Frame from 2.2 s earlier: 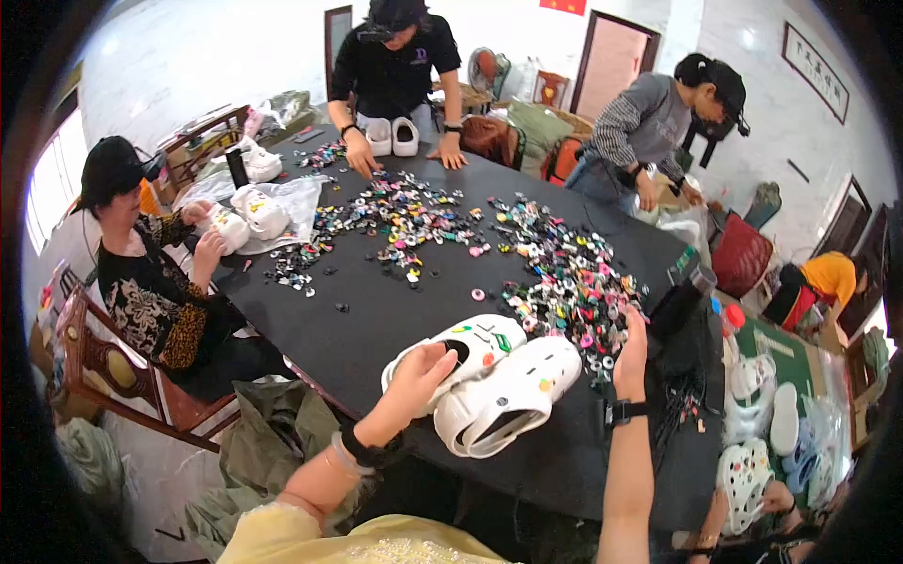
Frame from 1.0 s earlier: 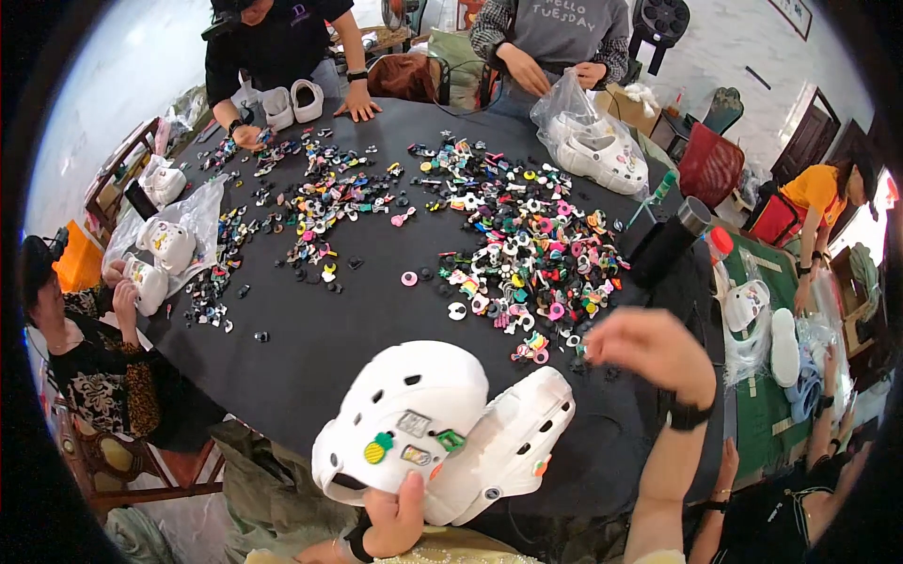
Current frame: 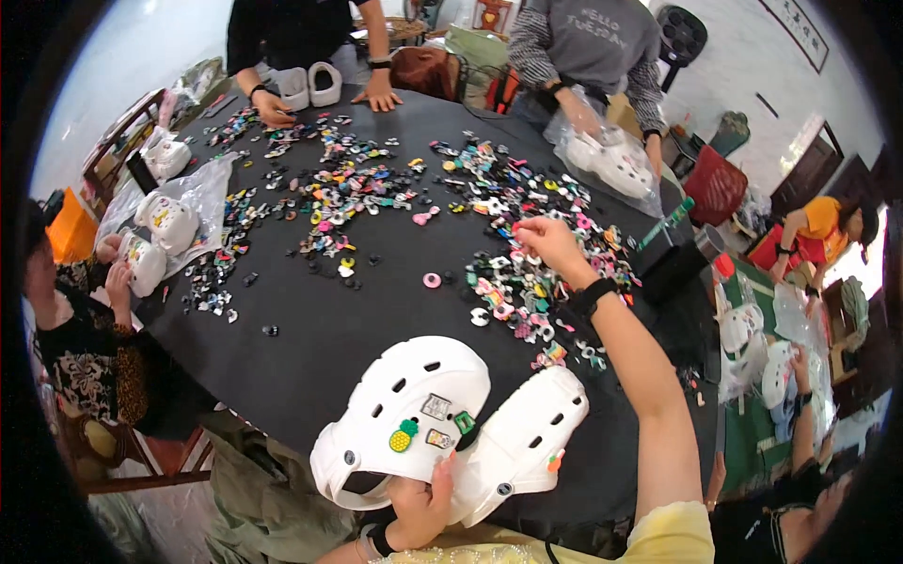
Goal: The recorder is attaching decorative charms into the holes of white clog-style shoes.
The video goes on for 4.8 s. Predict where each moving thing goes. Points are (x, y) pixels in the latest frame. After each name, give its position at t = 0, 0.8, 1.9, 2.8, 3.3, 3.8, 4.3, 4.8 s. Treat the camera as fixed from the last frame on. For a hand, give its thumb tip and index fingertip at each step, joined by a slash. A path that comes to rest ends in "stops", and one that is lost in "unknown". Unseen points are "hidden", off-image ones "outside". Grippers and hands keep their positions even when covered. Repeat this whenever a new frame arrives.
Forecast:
white square text charm: (436, 406) (405, 409) (413, 405) (419, 407) (425, 407) (438, 406) (446, 403) (444, 398)
green rectangular charm: (463, 422) (438, 423) (445, 422) (450, 422) (455, 423) (463, 421) (469, 420) (469, 415)
gray and yellow drink charm: (439, 439) (411, 440) (418, 438) (424, 439) (428, 440) (441, 439) (447, 434) (447, 430)
left hand: (445, 463)/(450, 455) (420, 464)/(426, 457) (422, 462)/(429, 453) (431, 464)/(438, 455) (436, 465)/(443, 455) (447, 464)/(447, 453) (456, 462)/(453, 453) (455, 459)/(450, 450)
right hand: (517, 236)/(517, 225) (478, 305)/(453, 274) (561, 307)/(562, 285) (562, 324)/(559, 309) (481, 268)/(494, 272) (505, 266)/(496, 270) (433, 167)/(420, 193) (479, 269)/(467, 278)

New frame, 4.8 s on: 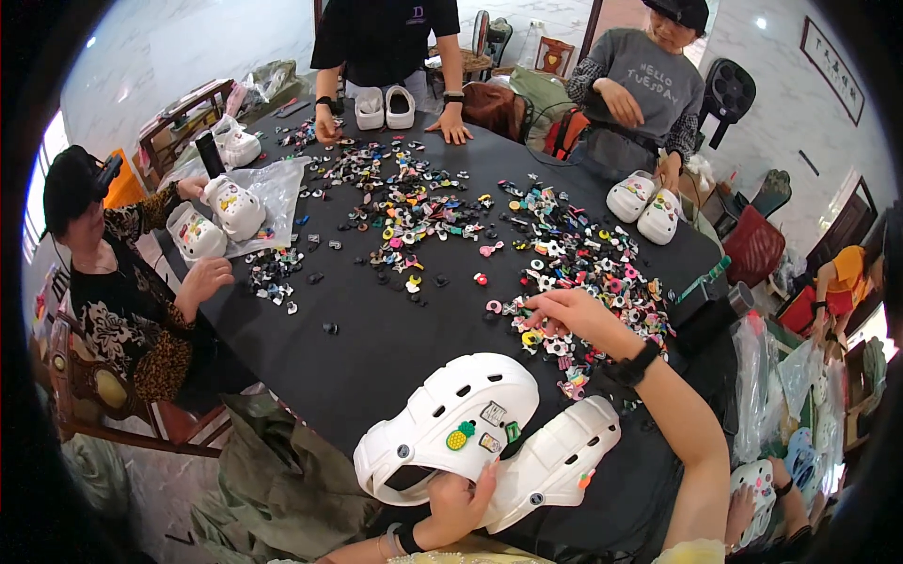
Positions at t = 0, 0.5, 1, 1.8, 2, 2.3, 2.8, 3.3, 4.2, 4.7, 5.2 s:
white clog with pineapple charm: (449, 424) (446, 424) (451, 417) (429, 470) (443, 475) (436, 462) (456, 447) (435, 427) (442, 455) (442, 433) (440, 397)
white square text charm: (492, 413) (490, 408) (496, 394) hidden hidden hidden (528, 470) (604, 456) hidden hidden hidden
green rectangular charm: (512, 431) (508, 430) (512, 420) hidden hidden hidden hidden (492, 417) (503, 446) (511, 464) (635, 454)
gray and yellow drink charm: (490, 443) (485, 439) (489, 420) hidden hidden hidden (503, 483) (468, 424) (490, 500) (457, 469) (459, 376)
left hand: (492, 470)/(489, 462) (488, 466)/(484, 460) (490, 446)/(490, 431) (492, 524)/(496, 499) (483, 534)/(489, 502) (463, 516)/(450, 479) (474, 483)/(467, 450) (444, 429)/(453, 408) (477, 519)/(458, 480) (441, 470)/(444, 439) (432, 399)/(447, 391)
right hand: (540, 301)/(527, 308) (598, 382)/(588, 377) (591, 410)/(588, 396) (491, 529)/(509, 496) (510, 525)/(518, 495) (514, 500)/(517, 491) (541, 473)/(517, 461) (619, 445)/(596, 458) (507, 479)/(516, 471) (528, 457)/(505, 461) (650, 430)/(630, 433)

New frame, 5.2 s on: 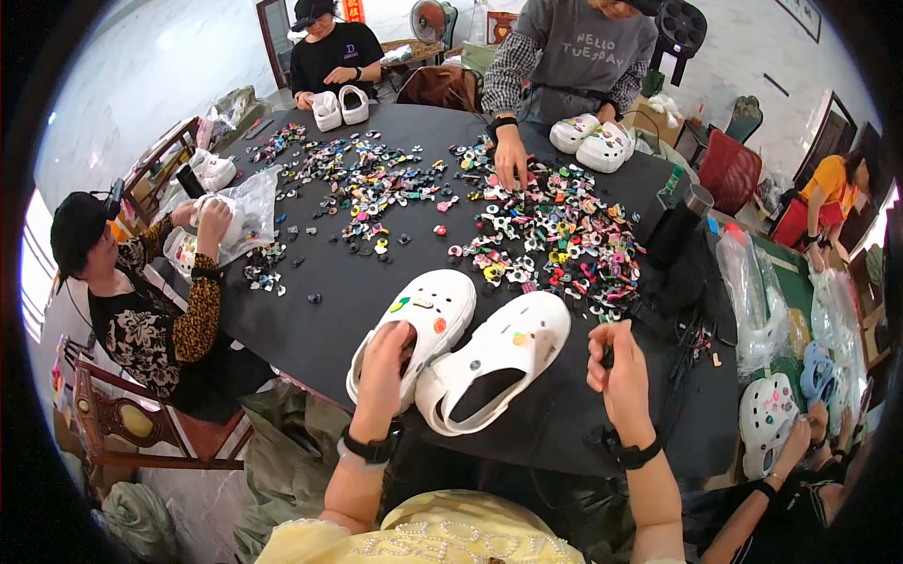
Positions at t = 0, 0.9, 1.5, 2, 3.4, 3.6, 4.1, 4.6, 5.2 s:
white clog with small charms: (495, 361) (489, 348) (493, 389) (491, 390) (494, 388) (494, 388) (492, 387) (488, 387) (496, 389)
red bow charm: hidden hidden hidden hidden (592, 324) (587, 347) (549, 359) (504, 371) (507, 363)
left hand: (402, 327)/(417, 322) (481, 332)/(497, 342) (503, 397)/(488, 399) (504, 404)/(486, 410) (501, 400)/(488, 402) (504, 401)/(490, 401) (493, 383)/(502, 382) (494, 381)/(500, 374) (489, 382)/(495, 373)
right hand: (616, 329)/(597, 336) (565, 402)/(553, 403) (623, 327)/(618, 328) (580, 307)/(582, 296) (595, 346)/(586, 314) (598, 349)/(589, 335) (545, 375)/(542, 369) (505, 370)/(515, 371) (504, 373)/(510, 364)

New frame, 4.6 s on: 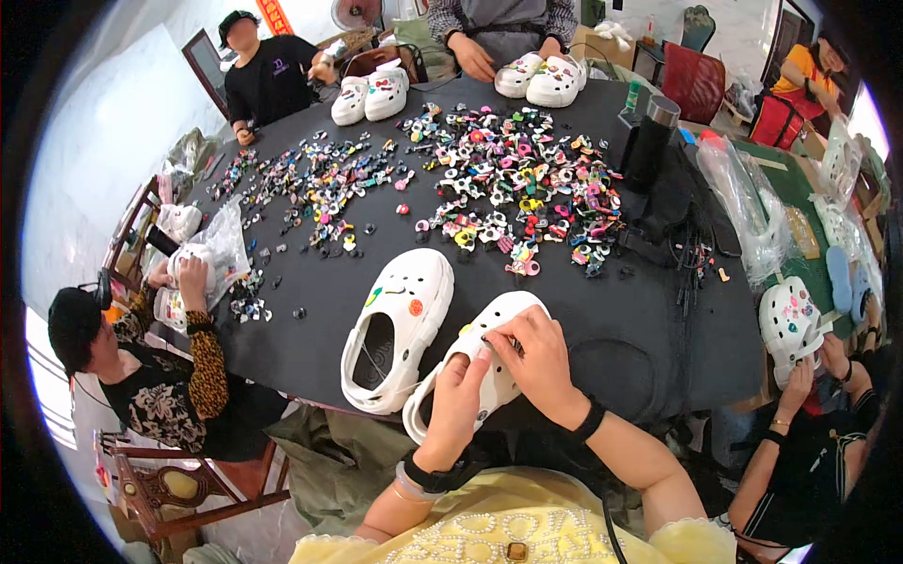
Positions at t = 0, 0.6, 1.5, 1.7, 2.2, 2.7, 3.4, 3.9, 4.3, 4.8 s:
white clog with pineapple charm: (398, 327) (398, 327) (398, 327) (398, 327) (398, 327) (398, 327) (371, 327) (383, 357) (355, 387) (372, 373)
gray and yellow drink charm: (397, 290) (397, 290) (397, 290) (397, 290) (397, 290) (397, 290) (409, 344) (421, 360) (398, 394) (407, 384)
left hand: (484, 352)/(491, 343) (480, 355)/(486, 343) (486, 353)/(491, 364) (474, 355)/(485, 355) (471, 356)/(492, 350) (331, 323)/(370, 322) (403, 376)/(396, 344) (412, 390)/(418, 373) (402, 429)/(388, 401) (389, 414)/(371, 392)
right hand: (493, 339)/(504, 338) (493, 342)/(498, 331) (498, 347)/(475, 323) (493, 334)/(476, 300) (555, 359)/(557, 326) (584, 334)/(576, 316) (522, 391)/(515, 361) (454, 387)/(458, 377) (377, 417)/(407, 379) (400, 384)/(415, 374)

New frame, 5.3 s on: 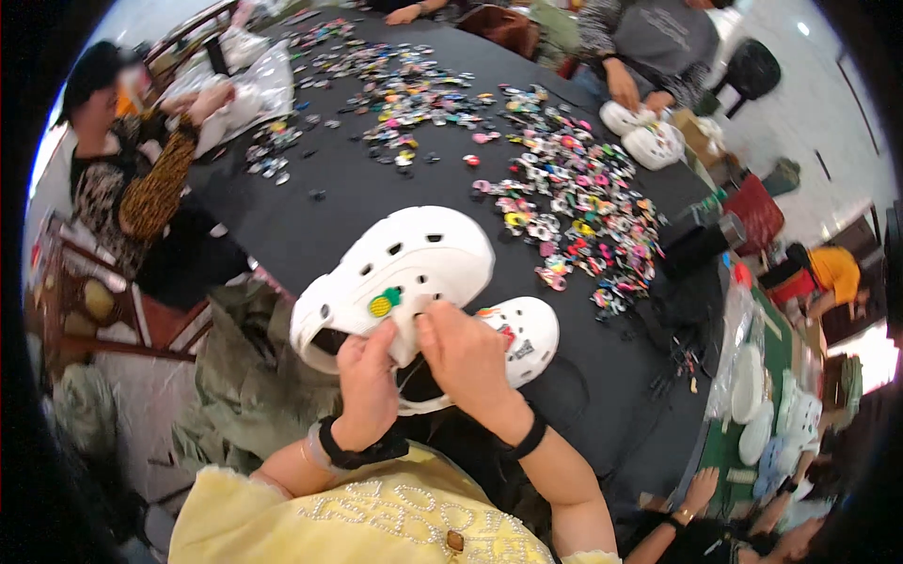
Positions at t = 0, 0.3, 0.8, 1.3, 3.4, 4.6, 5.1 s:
gray and yellow drink charm: (420, 322) (428, 318) (426, 305) (426, 300) (571, 313) hidden hidden
red bow charm: hidden hidden hidden hidden hidden (441, 280) (422, 277)
left hand: (386, 323)/(394, 305) (391, 322)/(403, 308) (417, 324)/(412, 295) (418, 324)/(423, 302) (439, 339)/(437, 319) (413, 317)/(417, 297) (418, 317)/(422, 298)
right hand: (422, 320)/(431, 318) (428, 326)/(436, 322) (435, 325)/(430, 292) (429, 327)/(429, 295) (594, 248)/(591, 242) (451, 283)/(448, 281) (431, 288)/(448, 277)

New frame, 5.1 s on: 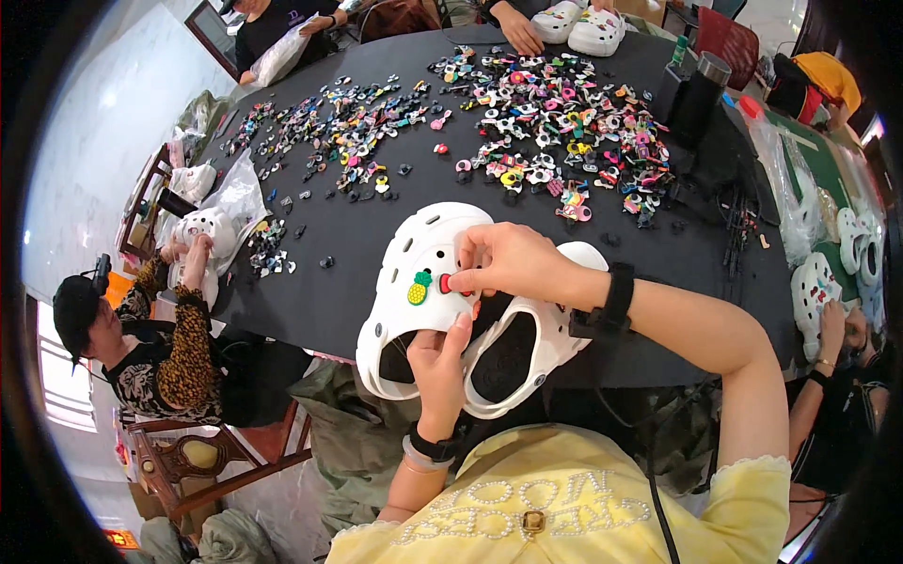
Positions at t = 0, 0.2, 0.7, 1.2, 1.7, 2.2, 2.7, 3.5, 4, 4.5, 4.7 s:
white clog with pineapple charm: (419, 296) (421, 302) (413, 315) (420, 299) (413, 282) (454, 273) (467, 283) (514, 312) (591, 305) (824, 287) (862, 264)
white clog with small charms: (531, 333) (531, 333) (531, 333) (531, 333) (531, 333) (539, 317) (547, 318) (608, 314) (653, 348) (774, 356) (830, 297)
red bow charm: (560, 301) (560, 301) (560, 301) (560, 301) (560, 301) (549, 280) (547, 280) (617, 275) hidden hidden hidden
red bow charm: (446, 283) (449, 297) (440, 314) (455, 280) (420, 253) (451, 241) (481, 249) (517, 262) (635, 242) hidden hidden
left hand: (464, 321)/(460, 301) (462, 332)/(459, 311) (453, 344)/(452, 328) (466, 309)/(465, 294) (449, 334)/(413, 299) (469, 303)/(451, 302) (511, 311)/(486, 311) (460, 346)/(460, 324) (522, 391)/(500, 332) (518, 320)/(510, 296) (513, 321)/(505, 301)
right hand: (458, 290)/(471, 269) (461, 296)/(450, 217) (456, 313)/(397, 231) (460, 262)/(443, 206) (635, 304)/(625, 280) (595, 320)/(597, 269) (594, 355)/(596, 349) (568, 363)/(602, 336) (637, 322)/(626, 312) (803, 357)/(791, 336) (838, 318)/(827, 300)

